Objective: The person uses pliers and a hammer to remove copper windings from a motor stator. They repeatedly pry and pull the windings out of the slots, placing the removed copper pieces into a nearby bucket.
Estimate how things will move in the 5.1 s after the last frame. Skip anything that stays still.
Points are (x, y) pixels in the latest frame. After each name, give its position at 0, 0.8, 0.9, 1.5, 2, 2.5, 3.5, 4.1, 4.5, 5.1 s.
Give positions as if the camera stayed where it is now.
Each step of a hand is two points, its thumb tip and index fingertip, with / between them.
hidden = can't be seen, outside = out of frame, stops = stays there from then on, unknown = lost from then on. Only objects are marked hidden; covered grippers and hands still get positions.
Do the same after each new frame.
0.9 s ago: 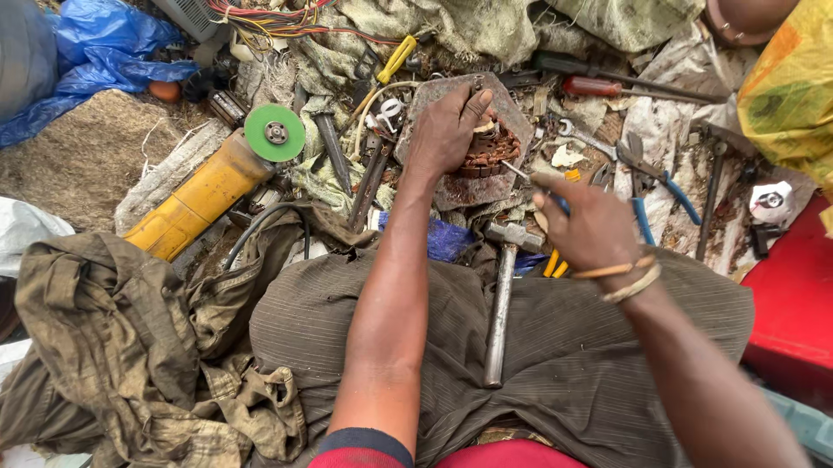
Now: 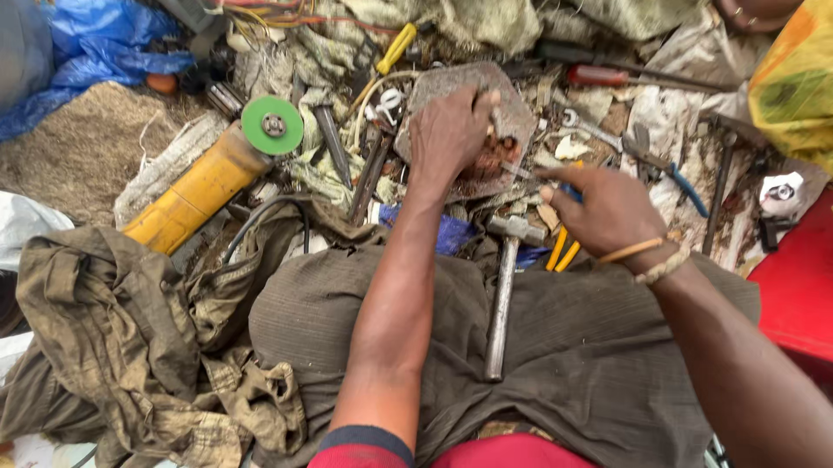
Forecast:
blue-handled screwdriver: (545, 182) (546, 205) (547, 198) (508, 200) (548, 198) (502, 199) (528, 184) (550, 163) stops
yellow-handled pliers: (577, 224) (577, 224) (577, 224) (577, 224) (577, 224) (577, 224) (577, 224) (577, 224) (596, 209) (550, 244)
left hand: (488, 90)/(475, 100) (489, 91)/(475, 94) (488, 93)/(476, 99) (482, 86)/(480, 81) (490, 94)/(477, 102) (480, 86)/(471, 89) (498, 107)/(488, 97) (479, 89)/(472, 95) (484, 84)/(474, 108) (490, 85)/(481, 106)
right hand: (544, 196)/(543, 180) (543, 222)/(544, 199) (546, 210)/(542, 191) (491, 210)/(511, 183) (539, 210)/(542, 192) (495, 205)/(517, 188) (526, 195)/(516, 176) (574, 176)/(610, 146) (574, 199)/(602, 192) (545, 240)/(530, 220)

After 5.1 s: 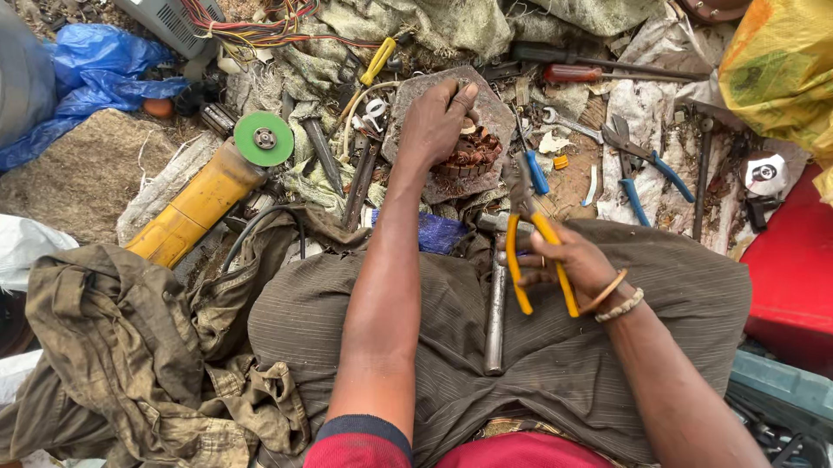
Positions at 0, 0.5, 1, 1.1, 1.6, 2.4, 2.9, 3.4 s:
copper-wound motor stator with shaft: (469, 143) (469, 151) (466, 152) (465, 151) (466, 153) (449, 144) (466, 156) (465, 159)
yellow-handled pliers: (535, 234) (541, 224) (547, 220) (525, 232) (508, 232) (489, 285) (517, 248) (493, 258)
left hand: (469, 90)/(464, 112) (472, 92)/(461, 116) (470, 96)/(460, 120) (469, 94)/(462, 118) (470, 102)/(458, 113) (464, 172)/(461, 179) (481, 130)/(462, 133) (477, 126)/(463, 127)
right hand: (534, 234)/(520, 217) (543, 226)/(534, 210) (527, 218)/(530, 230) (511, 219)/(500, 228) (490, 224)/(499, 213) (475, 275)/(467, 274) (504, 240)/(505, 219) (481, 247)/(467, 233)

